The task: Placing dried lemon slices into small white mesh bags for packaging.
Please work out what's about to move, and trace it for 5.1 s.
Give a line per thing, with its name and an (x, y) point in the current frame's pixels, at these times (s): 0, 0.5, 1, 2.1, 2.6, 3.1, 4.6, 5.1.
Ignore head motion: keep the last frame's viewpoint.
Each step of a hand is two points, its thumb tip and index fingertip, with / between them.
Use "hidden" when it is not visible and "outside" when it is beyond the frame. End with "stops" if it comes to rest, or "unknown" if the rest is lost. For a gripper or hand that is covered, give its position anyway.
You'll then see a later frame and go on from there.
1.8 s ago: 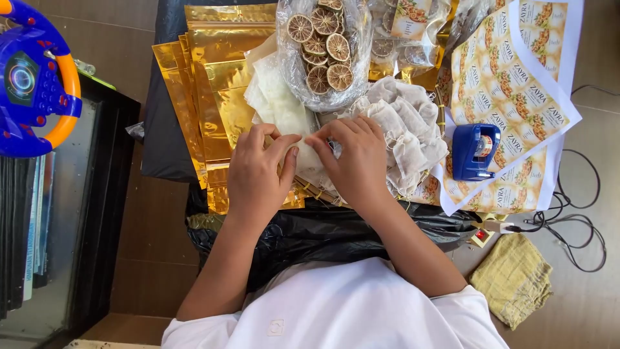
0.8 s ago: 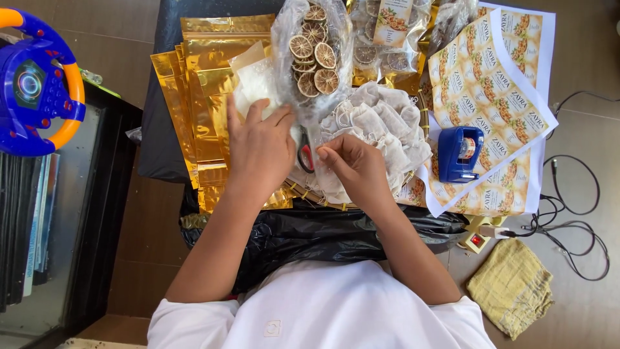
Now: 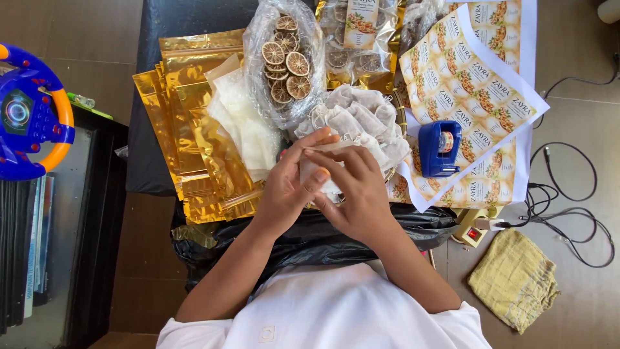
clear dotted plastic sachet: (320, 176) (331, 167) (327, 138) (310, 144) (304, 141) (311, 139) (319, 136) (321, 142)
white mesh tea bag: hidden hidden hidden hidden (370, 147) (374, 140) (335, 130) (327, 141)
left hand: (327, 173)/(325, 128) (332, 151)/(335, 117) (320, 143)/(314, 114) (309, 141)/(306, 147) (302, 134)/(299, 137) (303, 134)/(300, 138) (318, 145)/(311, 132) (320, 149)/(313, 132)
right hand: (306, 188)/(306, 154) (339, 158)/(340, 147) (336, 140)/(338, 136) (338, 143)/(337, 142) (368, 153)/(375, 132) (382, 134)/(395, 118) (341, 137)/(346, 131) (351, 136)/(346, 132)

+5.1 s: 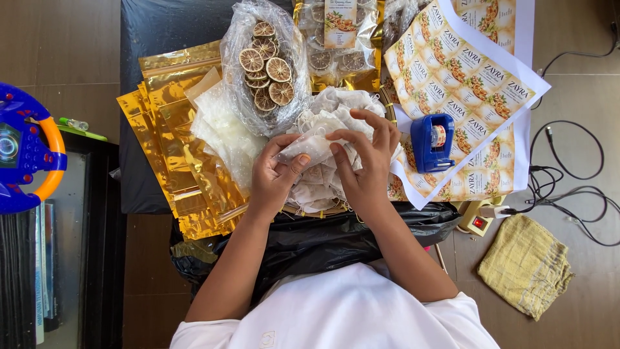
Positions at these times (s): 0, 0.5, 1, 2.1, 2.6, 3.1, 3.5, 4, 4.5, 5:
clear dotted plastic sachet: (306, 149) (302, 157) (315, 158) (319, 152) (320, 152) (314, 159) (308, 156) (312, 166) (308, 164) (307, 163)
white mesh tea bag: (312, 147) (305, 157) (316, 158) (318, 153) (318, 152) (313, 159) (304, 157) (311, 166) stops
left hand: (306, 156)/(298, 139) (312, 163)/(305, 145) (281, 167)/(306, 134) (309, 165)/(305, 146) (312, 166)/(308, 147) (306, 165)/(302, 152) (301, 161)/(292, 155) (301, 169)/(297, 162) stops
right hand: (335, 141)/(329, 138) (318, 150)/(315, 148) (330, 160)/(322, 170) (332, 159)/(346, 143) (333, 160)/(336, 164) (332, 162)/(331, 151) (312, 105)/(304, 100) (304, 100)/(288, 104) (287, 111)/(278, 83) (291, 90)/(283, 82)

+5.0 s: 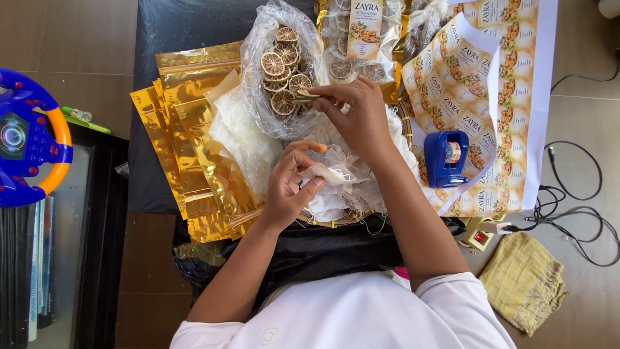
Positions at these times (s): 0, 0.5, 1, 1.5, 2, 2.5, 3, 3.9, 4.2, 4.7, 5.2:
clear dotted plastic sachet: (329, 174) (332, 168) (333, 159) (334, 161) (341, 156) (342, 155) (343, 158) (344, 158) (344, 159) (343, 167) (358, 161)
white mesh tea bag: (329, 174) (331, 166) (331, 162) (330, 164) hidden hidden hidden hidden hidden (341, 164) (357, 159)
dried lemon slice: (307, 95) (328, 89) (354, 143) (351, 157) (342, 158) (343, 153) (341, 162) (341, 163) (341, 167) (338, 175) (348, 173)
left hand: (324, 178)/(318, 171) (322, 172)/(317, 164) (324, 168)/(320, 155) (328, 169)/(323, 151) (327, 173)/(322, 142) (326, 171)/(321, 143) (325, 171)/(319, 142) (329, 173)/(323, 145) (336, 177)/(329, 147) (335, 179)/(326, 151) (356, 173)/(348, 151)
right hand: (315, 100)/(308, 90) (340, 90)/(334, 90) (368, 139)/(357, 137) (350, 164)/(359, 152) (353, 158)/(357, 161) (355, 159)/(357, 150) (356, 158)/(357, 154) (348, 164)/(355, 159) (352, 162)/(355, 158) (352, 176)/(367, 139) (376, 163)/(377, 154)

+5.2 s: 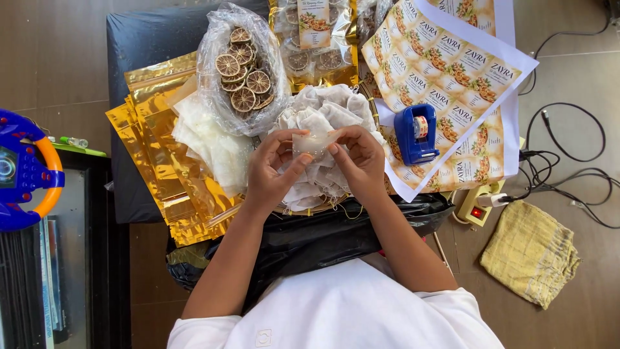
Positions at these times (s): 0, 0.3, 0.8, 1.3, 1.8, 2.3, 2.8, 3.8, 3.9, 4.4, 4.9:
clear dotted plastic sachet: (313, 145) (312, 152) (314, 159) (310, 158) (307, 154) (304, 156) (305, 158) (310, 161) (311, 160) (309, 157) (304, 155)
white mesh tea bag: (312, 143) hidden hidden hidden hidden hidden hidden hidden hidden hidden (306, 155)
left hand: (311, 158)/(302, 137) (302, 154)/(300, 149) (303, 154)/(301, 151) (304, 156)/(303, 154) (294, 151)/(292, 151) (288, 152)/(274, 140) (292, 151)/(295, 141) (311, 163)/(300, 142) (309, 162)/(299, 142) (304, 160)/(292, 134) (293, 156)/(275, 147)
right hand: (330, 145)/(331, 136) (328, 146)/(330, 143) (322, 160)/(321, 145) (319, 157)/(317, 156) (324, 151)/(325, 141) (327, 149)/(331, 141) (323, 147)/(320, 138) (330, 145)/(325, 143) (329, 149)/(324, 140) (315, 158)/(317, 155) (313, 174)/(312, 153)

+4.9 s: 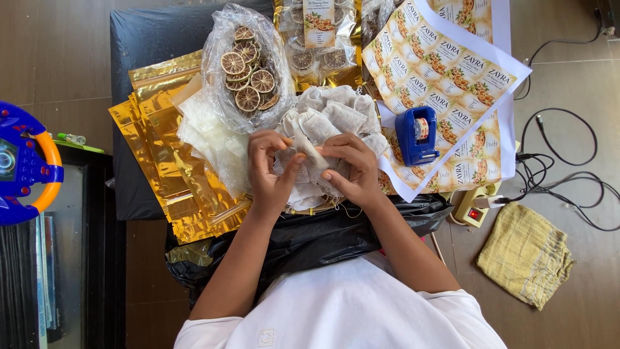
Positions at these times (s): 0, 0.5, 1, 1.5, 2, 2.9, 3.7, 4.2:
clear dotted plastic sachet: (310, 153) (297, 148) stops
white mesh tea bag: (312, 153) (301, 149) (299, 148) stops
left hand: (300, 153)/(281, 145) (295, 153)/(298, 138) stops

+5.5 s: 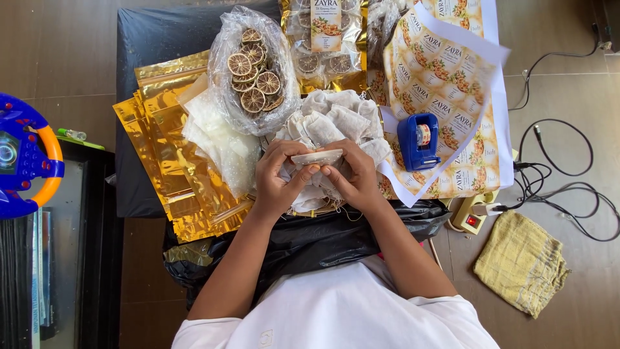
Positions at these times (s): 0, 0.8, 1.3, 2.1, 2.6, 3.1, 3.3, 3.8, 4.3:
clear dotted plastic sachet: (317, 157) (315, 155) (316, 158) (333, 134) hidden hidden hidden (285, 135) (290, 148)
dried lemon slice: (317, 163) (314, 161) (315, 166) (335, 136) hidden hidden hidden (277, 148) (288, 147)
left hand: (319, 166)/(309, 156) (315, 161)/(307, 155) (310, 157)/(305, 161) (261, 159)/(251, 130) (251, 214)/(199, 193) (251, 214)/(199, 185) (252, 194)/(205, 160) (273, 165)/(251, 135) (260, 169)/(255, 168)
right hand: (321, 166)/(319, 152) (331, 158)/(330, 160) (331, 155)/(330, 162) (351, 127)/(347, 126) (280, 135)/(273, 113) (243, 151)/(253, 151) (256, 145)/(257, 143) (310, 94)/(300, 94) (285, 162)/(289, 123)

